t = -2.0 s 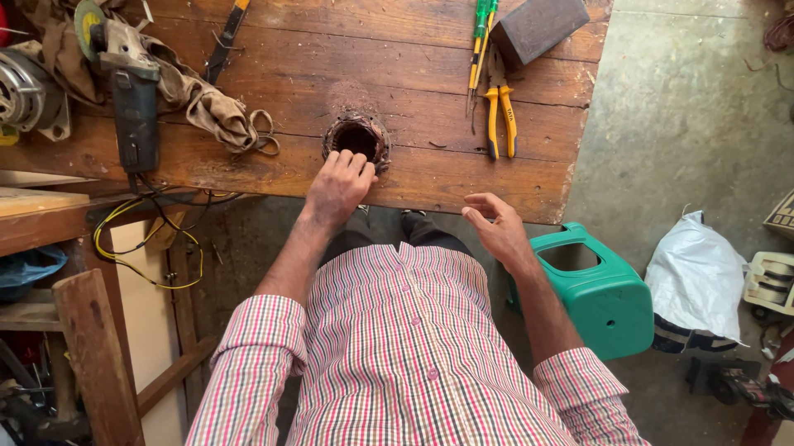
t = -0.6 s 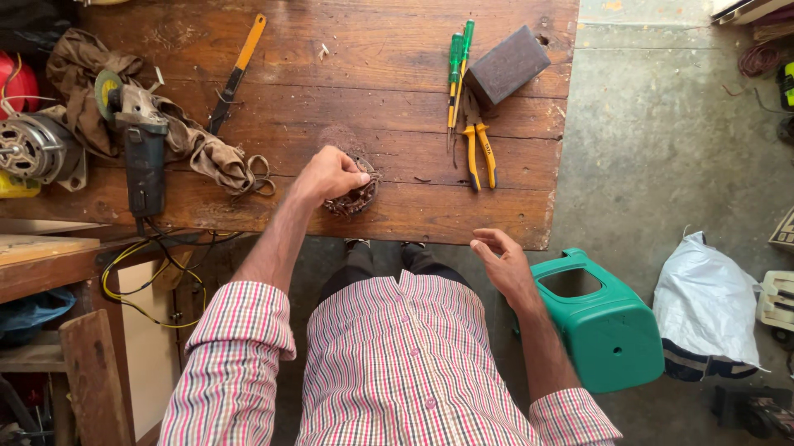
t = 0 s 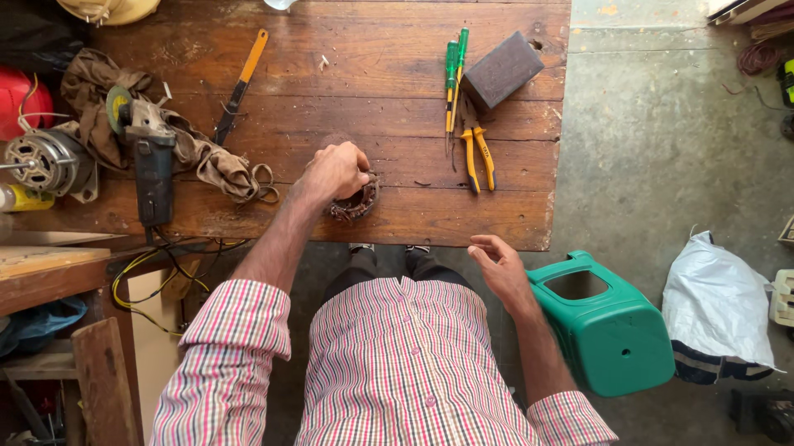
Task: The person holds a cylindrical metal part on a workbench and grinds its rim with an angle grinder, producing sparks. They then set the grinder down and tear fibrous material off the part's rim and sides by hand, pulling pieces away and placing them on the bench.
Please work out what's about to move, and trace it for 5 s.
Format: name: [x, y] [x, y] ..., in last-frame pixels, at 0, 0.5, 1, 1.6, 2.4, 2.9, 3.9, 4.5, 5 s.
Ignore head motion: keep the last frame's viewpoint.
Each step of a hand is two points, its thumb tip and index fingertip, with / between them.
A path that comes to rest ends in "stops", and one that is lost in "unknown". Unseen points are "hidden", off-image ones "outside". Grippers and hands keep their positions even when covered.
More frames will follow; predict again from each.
long brown fibrous strand: hidden hidden hidden hidden hidden hidden [313, 79] [362, 83] [339, 93]
left hand: [363, 180]/[363, 169] [363, 179]/[359, 176] [388, 152]/[382, 153] [392, 148]/[378, 140] [359, 178]/[348, 169] [342, 151]/[336, 153] [309, 78]/[311, 83] [355, 94]/[346, 106] [347, 154]/[342, 156]
right hand: [471, 249]/[472, 240] [468, 252]/[469, 242] [469, 260]/[469, 252] [500, 304]/[501, 295] [450, 261]/[454, 251] [425, 292]/[429, 282] [440, 293]/[444, 284] [436, 297]/[439, 288] [433, 284]/[437, 274]

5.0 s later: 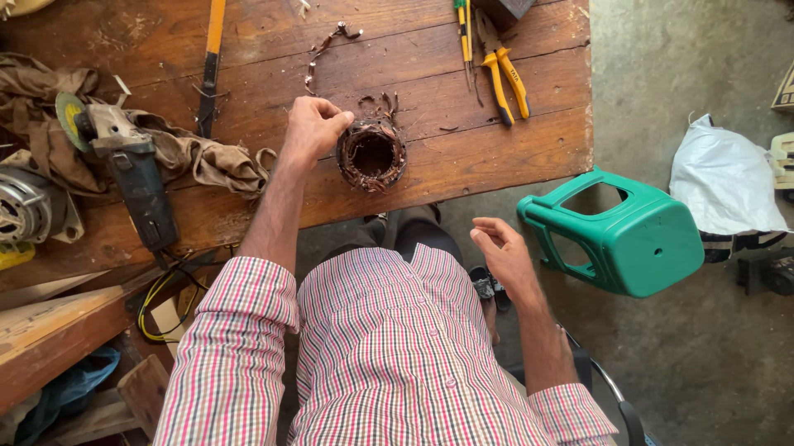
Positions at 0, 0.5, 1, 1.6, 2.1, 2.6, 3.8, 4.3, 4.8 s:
long brown fibrous strand: [325, 45] [327, 43] [344, 66] [353, 60] [350, 72] [358, 61] [359, 76] stops
left hand: [350, 116]/[343, 119] [347, 120]/[343, 123] [345, 130]/[343, 127] [354, 110]/[353, 107] [346, 114]/[348, 117] [351, 109]/[348, 112] [340, 118]/[328, 109] [343, 137]/[351, 121] [348, 131]/[344, 127]
right hand: [475, 234]/[474, 222] [478, 245]/[476, 234] [467, 241]/[467, 230] [471, 251]/[471, 239] [469, 248]/[469, 236] [477, 250]/[477, 239] [476, 241]/[476, 230] [470, 243]/[470, 232] [455, 247]/[457, 236]

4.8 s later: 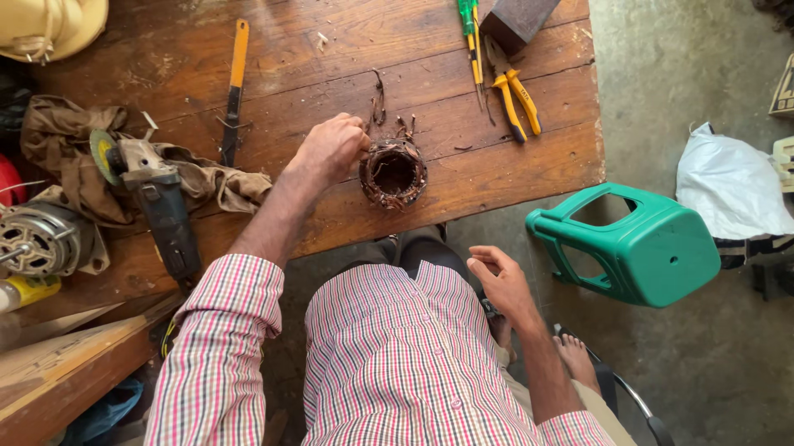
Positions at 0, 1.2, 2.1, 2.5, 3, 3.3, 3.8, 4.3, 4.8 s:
cylindrical motor stator with copper windings: [393, 172] [393, 172] [393, 172] [393, 172] [393, 172] [393, 172] [402, 161] [402, 159] [399, 155]
long brown fibrous strand: [378, 99] [374, 100] [371, 102] [367, 96] [365, 107] [358, 116] stops
left hand: [363, 154]/[358, 150] [362, 144]/[356, 145] [357, 119]/[354, 130] [347, 120]/[349, 137] [350, 134]/[342, 126] [347, 152]/[336, 119] [420, 201]/[413, 174] [419, 196]/[413, 176] [415, 183]/[407, 177]
right hand: [473, 263]/[473, 252] [496, 240]/[494, 230] [499, 273]/[498, 263] [493, 285]/[491, 274] [491, 269]/[489, 258] [490, 257]/[488, 246] [462, 248]/[459, 239] [462, 258]/[458, 250] [466, 262]/[461, 253]

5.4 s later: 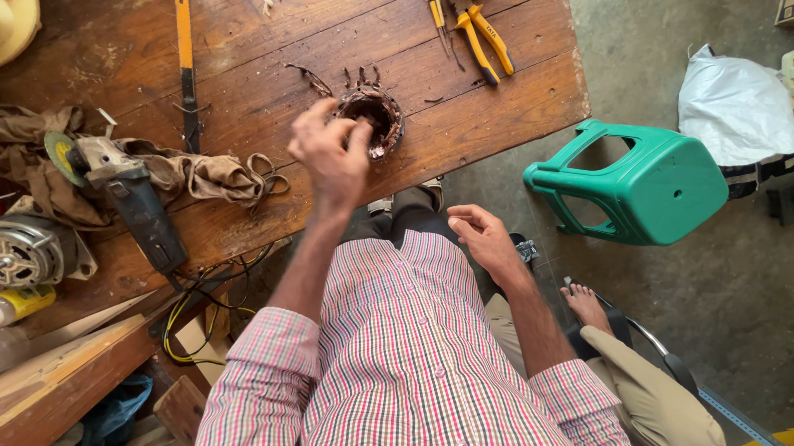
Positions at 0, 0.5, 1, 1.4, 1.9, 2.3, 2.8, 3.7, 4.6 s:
left hand: [367, 127]/[360, 133] [317, 69]/[306, 73] [376, 138]/[361, 130] [394, 158]/[382, 152] [387, 151]/[380, 152] [298, 90]/[294, 94] [403, 142]/[388, 134] [381, 135]/[374, 140] [398, 170]/[402, 136]
right hand: [453, 221]/[449, 213] [470, 228]/[466, 219] [472, 223]/[469, 215] [475, 224]/[472, 215] [473, 224]/[470, 215] [477, 227]/[473, 217] [477, 224]/[474, 215] [479, 220]/[476, 212] [445, 195]/[449, 179]

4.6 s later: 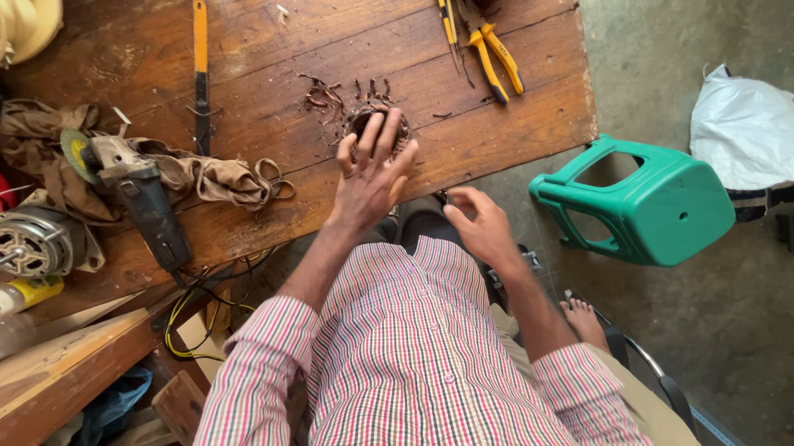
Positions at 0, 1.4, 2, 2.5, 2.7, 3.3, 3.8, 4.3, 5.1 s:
cylindrical motor stator with copper windings: [377, 133] [391, 134] [387, 131] [389, 128] stops
left hand: [404, 179]/[409, 147] [404, 177]/[365, 108] stops
right hand: [448, 208]/[453, 191] [407, 163]/[414, 160] [411, 155]/[408, 146] [397, 145]/[406, 140] [397, 143]/[404, 132] [422, 172]/[412, 158] [411, 142]/[414, 141] [410, 153]/[408, 164] [404, 155]/[412, 168]

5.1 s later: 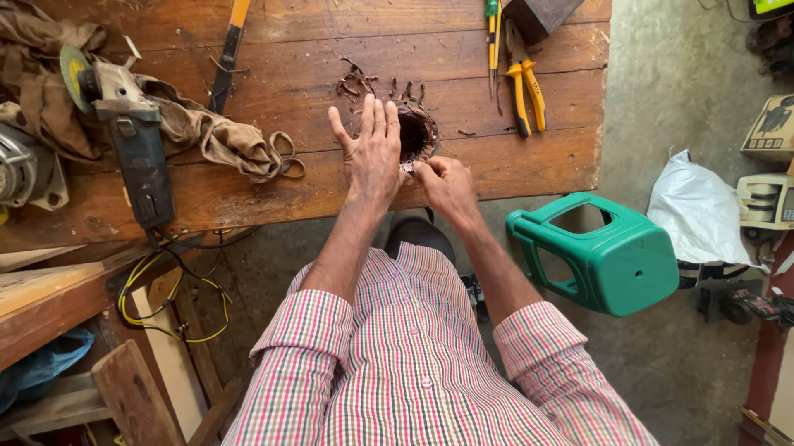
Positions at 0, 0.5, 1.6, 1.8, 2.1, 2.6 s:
left hand: [406, 176]/[387, 102] [407, 179]/[388, 104] [410, 178]/[388, 107] [396, 161]/[388, 101] [398, 158]/[391, 98] [408, 183]/[389, 107]
right hand: [417, 162]/[420, 177] [425, 163]/[429, 173] [421, 155]/[425, 162] [417, 154]/[426, 162] [415, 160]/[423, 167] [425, 140]/[432, 145]

